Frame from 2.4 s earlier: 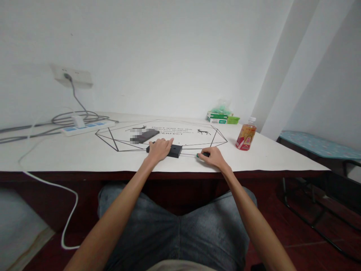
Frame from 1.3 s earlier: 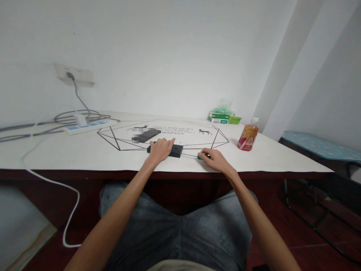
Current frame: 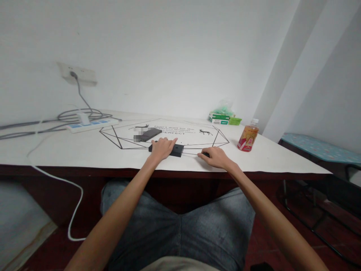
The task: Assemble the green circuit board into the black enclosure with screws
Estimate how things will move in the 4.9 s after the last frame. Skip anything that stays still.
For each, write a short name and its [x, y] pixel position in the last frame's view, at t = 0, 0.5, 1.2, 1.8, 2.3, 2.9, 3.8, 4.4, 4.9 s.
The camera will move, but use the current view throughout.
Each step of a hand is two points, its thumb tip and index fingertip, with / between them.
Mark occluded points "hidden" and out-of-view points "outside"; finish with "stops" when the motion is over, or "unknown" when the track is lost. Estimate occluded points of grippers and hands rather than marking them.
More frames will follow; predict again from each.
left hand: [173, 142]/[175, 141] [173, 141]/[175, 140] [173, 141]/[174, 141] [175, 141]/[174, 141] [183, 155]/[177, 144] stops
right hand: [198, 154]/[203, 158] [197, 157]/[202, 159] [200, 154]/[203, 158] [198, 159]/[203, 156] [199, 155]/[202, 158] [199, 156]/[202, 156] [201, 155]/[204, 153] [202, 154]/[203, 149] [201, 151]/[202, 158]

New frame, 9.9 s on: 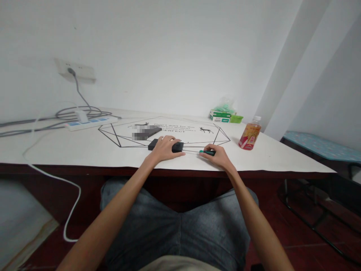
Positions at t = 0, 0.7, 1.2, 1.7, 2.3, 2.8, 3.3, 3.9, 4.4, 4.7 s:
green and black screwdriver: [206, 152] [207, 151] [211, 147] [210, 143] [208, 148] [208, 148] [208, 148] [208, 148] [205, 146] [208, 132]
black enclosure cover: [167, 147] [165, 146] [165, 146] [169, 146] [173, 129] [177, 133] [175, 133] [174, 134] stops
green circuit board on metal tray: hidden hidden hidden hidden hidden [168, 140] [157, 147] [169, 151] [173, 150] [175, 149]
left hand: [184, 154]/[181, 143] [183, 149]/[184, 150] [186, 136]/[186, 138] [175, 151]/[176, 140] [162, 117]/[176, 120] [158, 131]/[169, 129] [167, 138]/[161, 142] [174, 152]/[177, 147] [177, 156]/[180, 144] [180, 155]/[182, 144]
right hand: [201, 153]/[204, 154] [204, 151]/[205, 152] [208, 146]/[210, 150] [212, 144]/[211, 144] [183, 134]/[188, 142] [185, 131]/[190, 143] unknown

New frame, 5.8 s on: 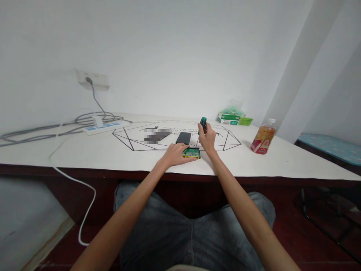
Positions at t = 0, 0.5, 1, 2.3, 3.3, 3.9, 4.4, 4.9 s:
left hand: [196, 159]/[191, 148] [196, 156]/[191, 148] [197, 143]/[199, 144] stops
right hand: [200, 124]/[200, 127] [197, 125]/[196, 129] [202, 123]/[195, 130] [197, 132]/[196, 134] stops

